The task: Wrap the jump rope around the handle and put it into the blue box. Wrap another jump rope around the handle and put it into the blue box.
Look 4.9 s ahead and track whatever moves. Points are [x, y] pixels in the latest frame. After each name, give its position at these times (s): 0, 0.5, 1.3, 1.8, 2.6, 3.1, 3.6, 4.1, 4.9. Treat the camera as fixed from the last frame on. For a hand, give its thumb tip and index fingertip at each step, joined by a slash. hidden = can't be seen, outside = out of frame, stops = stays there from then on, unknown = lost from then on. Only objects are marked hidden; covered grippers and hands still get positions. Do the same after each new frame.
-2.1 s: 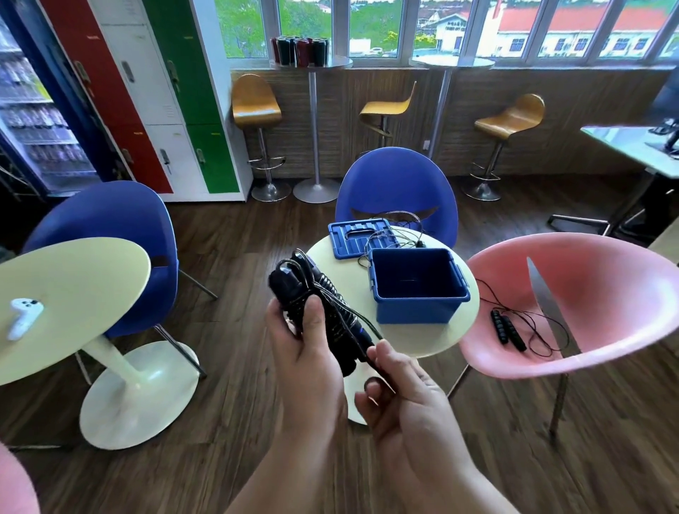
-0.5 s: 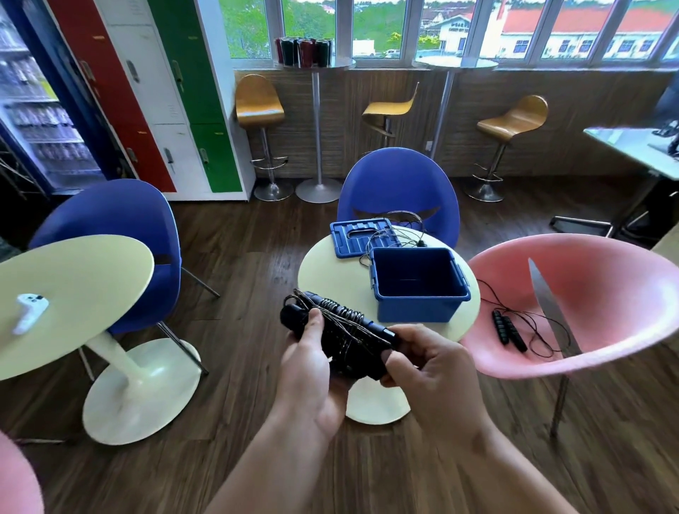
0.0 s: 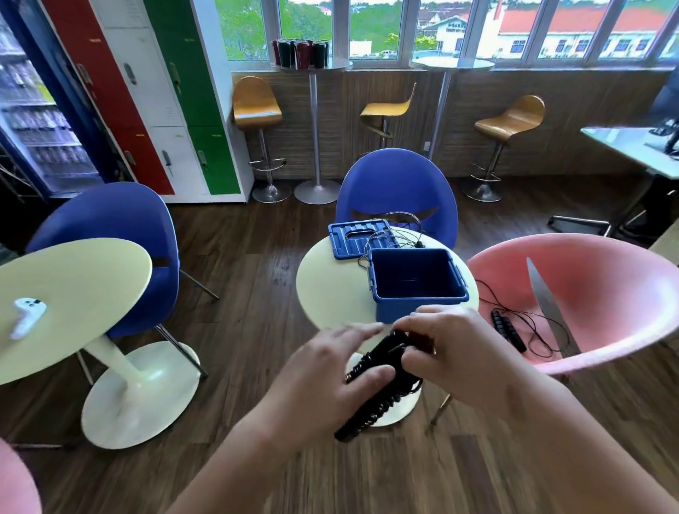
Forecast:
black jump rope: [380, 384] [382, 369] [372, 396] [377, 361] [386, 314] [407, 266] [400, 289] [404, 293] hidden
left hand: [387, 362]/[382, 314] [371, 328]/[370, 306] [354, 327]/[340, 297] [372, 344]/[376, 330] [378, 310]/[385, 300] [397, 262]/[395, 256] [385, 248]/[391, 276] [396, 271]/[400, 277] [411, 235]/[411, 236]
right hand: [410, 352]/[394, 347] [389, 323]/[381, 309] [377, 327]/[372, 315] [399, 294]/[380, 295] [393, 316]/[403, 291] [408, 266]/[410, 260] [401, 286]/[403, 282] [399, 287]/[400, 285] [416, 243]/[417, 242]

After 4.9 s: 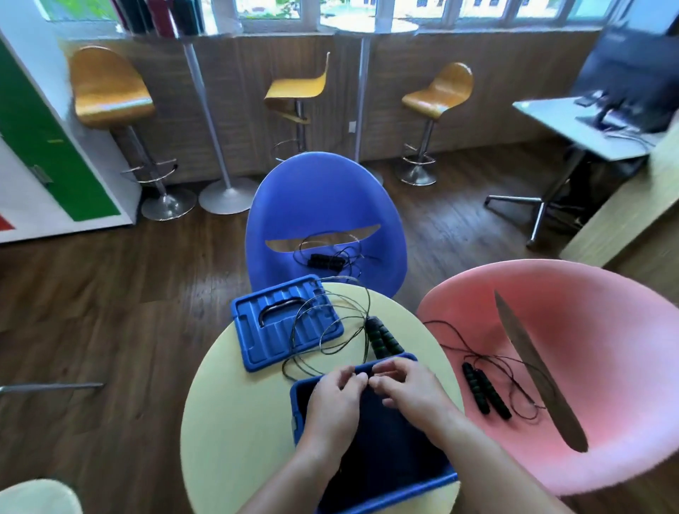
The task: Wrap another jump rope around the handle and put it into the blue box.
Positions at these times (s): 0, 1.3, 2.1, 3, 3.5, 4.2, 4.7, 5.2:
black jump rope with green-striped handles: [382, 338] [397, 328] [408, 246] hidden hidden hidden hidden hidden
left hand: [361, 377]/[361, 367] [333, 321]/[333, 318] [158, 297]/[151, 294] outside unknown
right hand: [372, 383]/[373, 377] [380, 320]/[390, 307] [381, 255]/[379, 199] unknown

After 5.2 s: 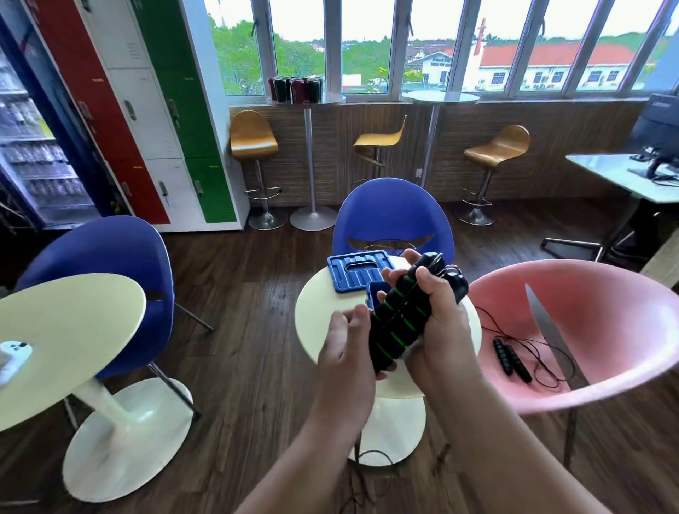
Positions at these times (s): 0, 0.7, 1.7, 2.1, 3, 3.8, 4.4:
black jump rope with green-striped handles: [412, 311] [414, 306] [392, 322] [407, 385] [364, 317] [398, 393] [391, 395]
left hand: [365, 303]/[381, 320] [399, 317]/[382, 301] [357, 309]/[356, 300] [387, 354]/[385, 335] [317, 300]/[322, 303] [363, 344]/[364, 353] [361, 346]/[364, 349]
right hand: [412, 273]/[400, 259] [418, 275]/[409, 272] [372, 377]/[379, 388] [405, 320]/[433, 324] [352, 370]/[346, 395] [396, 332]/[408, 345] [377, 325]/[379, 323]

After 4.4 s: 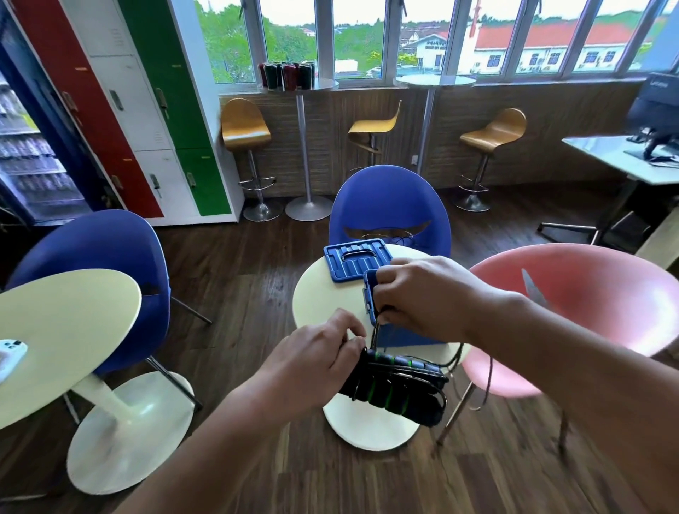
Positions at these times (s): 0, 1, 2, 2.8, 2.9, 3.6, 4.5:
black jump rope with green-striped handles: [390, 384] [364, 333] [376, 390] [349, 352] [348, 344] [359, 334] [354, 320]
left hand: [359, 335]/[362, 338] [353, 309]/[337, 320] [347, 336]/[355, 359] [329, 317]/[320, 338] [325, 313]/[318, 334] [331, 305]/[330, 315] [343, 300]/[326, 303]
right hand: [374, 313]/[377, 312] [350, 389]/[364, 394] [379, 368]/[393, 374] [351, 336]/[368, 345] [353, 343]/[364, 355] [350, 395]/[333, 394] [350, 396]/[336, 392]

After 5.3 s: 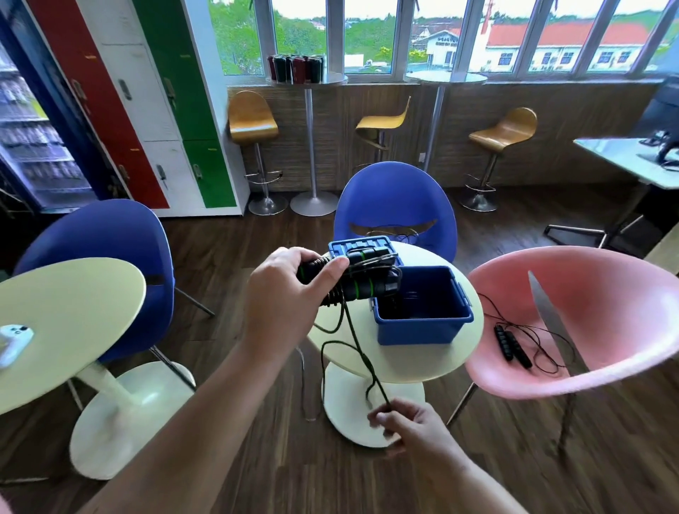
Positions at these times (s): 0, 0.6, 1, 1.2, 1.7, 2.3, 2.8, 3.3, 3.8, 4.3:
black jump rope with green-striped handles: [354, 277] [376, 252] [375, 239] [367, 232] hidden hidden [362, 226] [374, 247] [367, 304] [345, 255]
left hand: [337, 252]/[323, 263] [361, 225]/[343, 240] [358, 213]/[340, 228] [346, 200]/[329, 219] unknown
right hand: [380, 418]/[373, 422] [322, 420]/[323, 406] [315, 380]/[317, 351] [336, 393]/[339, 397] unknown

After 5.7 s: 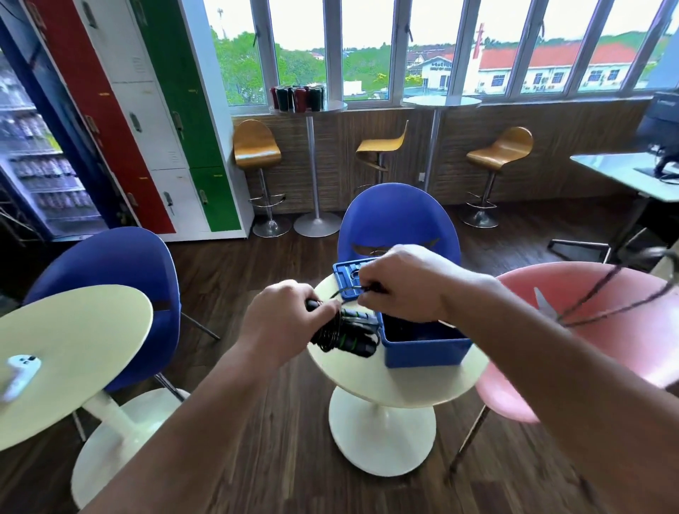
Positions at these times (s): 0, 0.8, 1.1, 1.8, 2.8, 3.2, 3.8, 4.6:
black jump rope with green-striped handles: [344, 329] [344, 293] [348, 296] [334, 311] [368, 351] [361, 362] [343, 316] [370, 359]
left hand: [337, 299]/[319, 312] [324, 269]/[313, 280] [336, 275]/[316, 279] [323, 289]/[306, 291] [352, 335]/[334, 321] [354, 355]/[333, 338] [324, 291]/[314, 305] [357, 329]/[353, 337]
right hand: [361, 293]/[381, 292] [340, 340]/[342, 326] [324, 323]/[323, 347] [364, 306]/[355, 330] [375, 245]/[364, 259] [386, 217]/[387, 227] [352, 417]/[350, 432] [374, 311]/[387, 316]

